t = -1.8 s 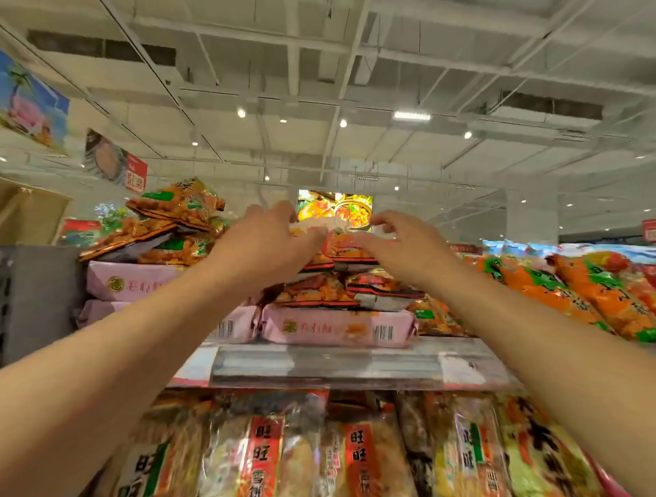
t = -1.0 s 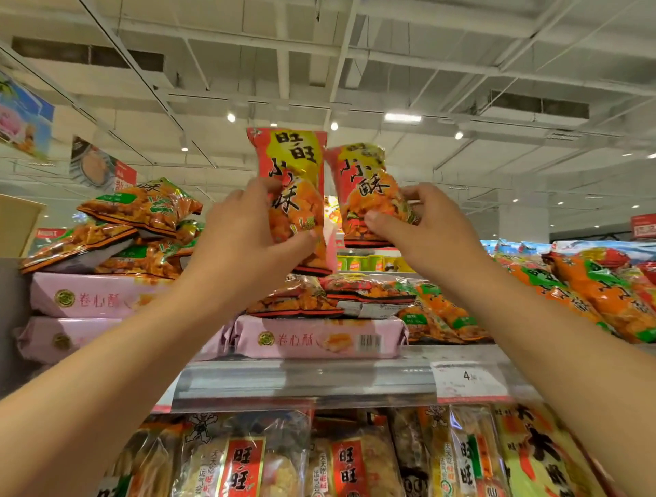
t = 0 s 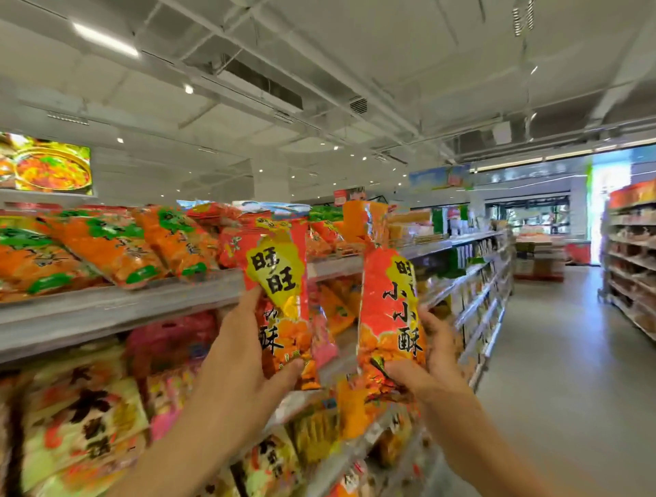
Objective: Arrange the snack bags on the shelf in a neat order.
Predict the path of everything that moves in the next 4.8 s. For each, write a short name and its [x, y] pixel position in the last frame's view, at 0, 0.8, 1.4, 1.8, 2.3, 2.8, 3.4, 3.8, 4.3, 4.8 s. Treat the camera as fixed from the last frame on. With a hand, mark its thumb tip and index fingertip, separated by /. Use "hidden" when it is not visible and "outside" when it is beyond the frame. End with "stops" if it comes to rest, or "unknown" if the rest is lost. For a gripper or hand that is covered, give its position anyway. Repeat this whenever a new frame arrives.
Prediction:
red and yellow snack bag: [279, 304] [324, 219] [320, 228] [322, 232] [324, 235] [330, 231] stops
red and yellow snack bag: [390, 320] [364, 234] [335, 219] [334, 230] [340, 231] stops
left hand: [303, 361]/[259, 280] [334, 245]/[311, 206] [323, 244]/[305, 212] [325, 248]/[300, 219] [328, 247]/[301, 223] [268, 293]/[242, 269] outside outside unknown
right hand: [380, 369]/[409, 307] [360, 254]/[374, 230] [328, 232]/[333, 215] [329, 242]/[327, 224] [337, 238]/[332, 225] [300, 268]/[282, 253] [45, 354]/[24, 290] outside outside outside

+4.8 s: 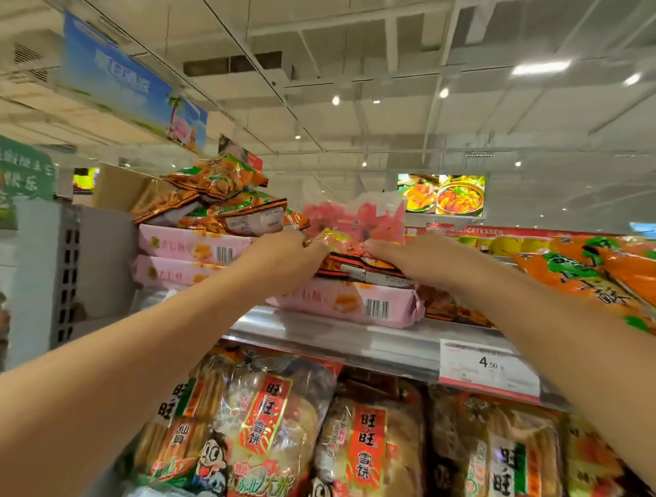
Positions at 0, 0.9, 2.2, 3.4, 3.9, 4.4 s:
red and yellow snack bag: [328, 254] [378, 216] hidden outside outside outside
red and yellow snack bag: [374, 266] [455, 228] hidden outside outside outside
left hand: [320, 241]/[306, 264] [404, 274]/[374, 224] unknown
right hand: [360, 238]/[390, 270] [442, 248]/[467, 208] unknown

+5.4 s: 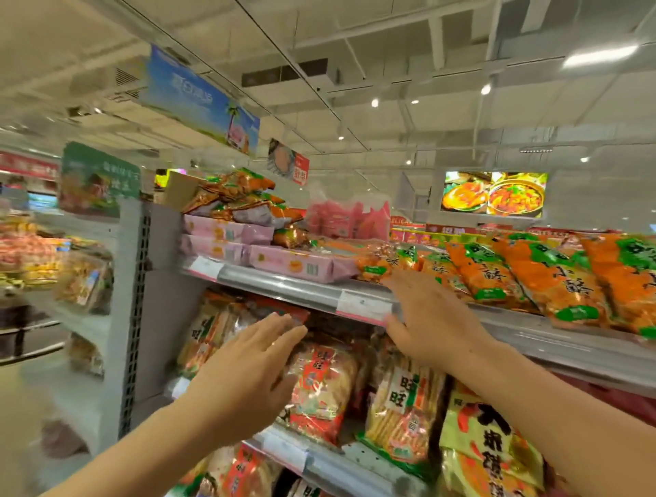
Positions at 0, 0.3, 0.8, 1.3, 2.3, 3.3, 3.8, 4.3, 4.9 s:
orange and green snack bag: [242, 183] [242, 183] [242, 183] [247, 185] [279, 173] [527, 256] [623, 241] [571, 255] [552, 280]
orange and green snack bag: [264, 211] [264, 211] [264, 211] [271, 214] [293, 193] [516, 310] outside outside outside
left hand: [301, 369]/[308, 316] [250, 336]/[265, 295] [234, 244]/[235, 210] [213, 205]/[223, 195] [244, 192]/[228, 163] [459, 316]/[466, 235] [641, 299]/[602, 209] [612, 296]/[563, 240] [631, 303]/[596, 236]
right hand: [381, 311]/[379, 269] [279, 273]/[281, 233] [250, 259]/[258, 238] [244, 186]/[258, 194] [267, 198]/[288, 193] [458, 320]/[526, 261] outside outside outside

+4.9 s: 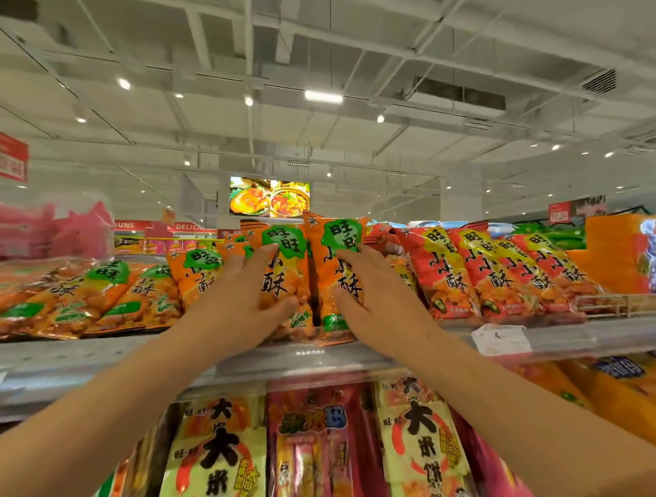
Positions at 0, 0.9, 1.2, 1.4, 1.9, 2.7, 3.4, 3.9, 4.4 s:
left hand: [302, 297]/[277, 235] [302, 297]/[272, 237] [189, 370]/[189, 327] [16, 411]/[61, 353] outside outside outside outside outside
right hand: [333, 284]/[337, 240] [341, 293]/[340, 254] [249, 370]/[240, 312] [98, 415]/[96, 325] outside outside outside outside outside

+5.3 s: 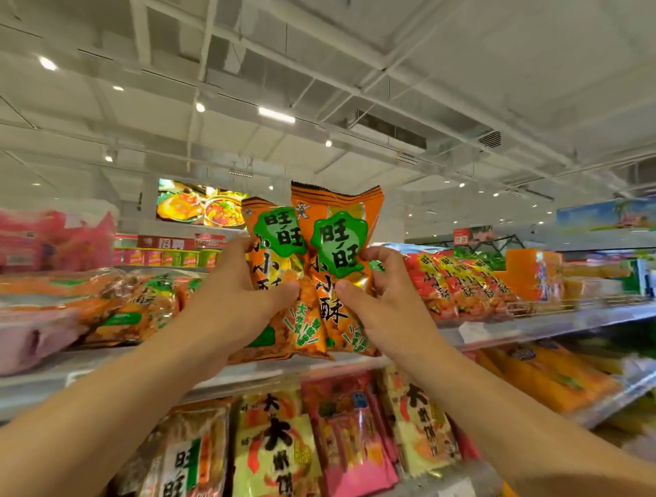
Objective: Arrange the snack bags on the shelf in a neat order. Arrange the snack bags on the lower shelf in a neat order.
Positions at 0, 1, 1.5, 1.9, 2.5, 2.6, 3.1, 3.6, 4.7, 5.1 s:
orange and green snack bag: [275, 277] [235, 295] [255, 299] [249, 285] stops
orange and green snack bag: [339, 266] [290, 287] [300, 290] [301, 287] [301, 287] [301, 287] [301, 287] [301, 287] hidden hidden
pale yellow rice cracker bag: [420, 418] [420, 418] [420, 418] [420, 418] [420, 418] [420, 418] [420, 418] [420, 418] [420, 418] [439, 406]
left hand: [296, 284]/[271, 245] [256, 291]/[228, 268] [284, 307]/[258, 268] [313, 303]/[306, 267] [328, 320]/[325, 289] [328, 321]/[326, 290] [303, 378]/[297, 342] outside/[375, 460] [384, 457]/[341, 437] [381, 468]/[329, 455]
right hand: [335, 281]/[352, 256] [296, 272]/[299, 264] [299, 297]/[304, 260] [360, 274]/[361, 252] [356, 297]/[354, 274] [357, 298]/[357, 273] [360, 363]/[356, 327] [406, 444]/[394, 404] [451, 447]/[445, 416] [429, 443]/[432, 428]

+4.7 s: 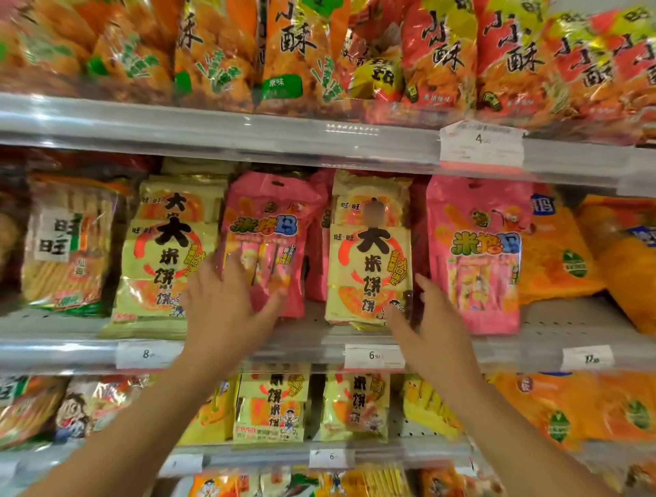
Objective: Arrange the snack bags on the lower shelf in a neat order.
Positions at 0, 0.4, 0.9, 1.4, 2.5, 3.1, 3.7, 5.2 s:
pink rice stick snack bag: [266, 244] [275, 244] [248, 229] [138, 233] [343, 257] [369, 248] [368, 248] hidden
pale yellow rice cracker bag: [371, 251] [369, 251] [371, 253] [276, 246] [255, 255] stops
left hand: [278, 287]/[237, 252] [289, 298]/[230, 268] [278, 266]/[223, 240] [163, 283]/[101, 243] [341, 316]/[319, 252] [342, 278]/[351, 252] [343, 305]/[318, 242] outside
right hand: [383, 306]/[412, 274] [369, 295]/[395, 284] [373, 294]/[394, 289] [276, 280]/[300, 275] [331, 290]/[349, 273] [376, 286]/[391, 271] [373, 305]/[406, 261] outside

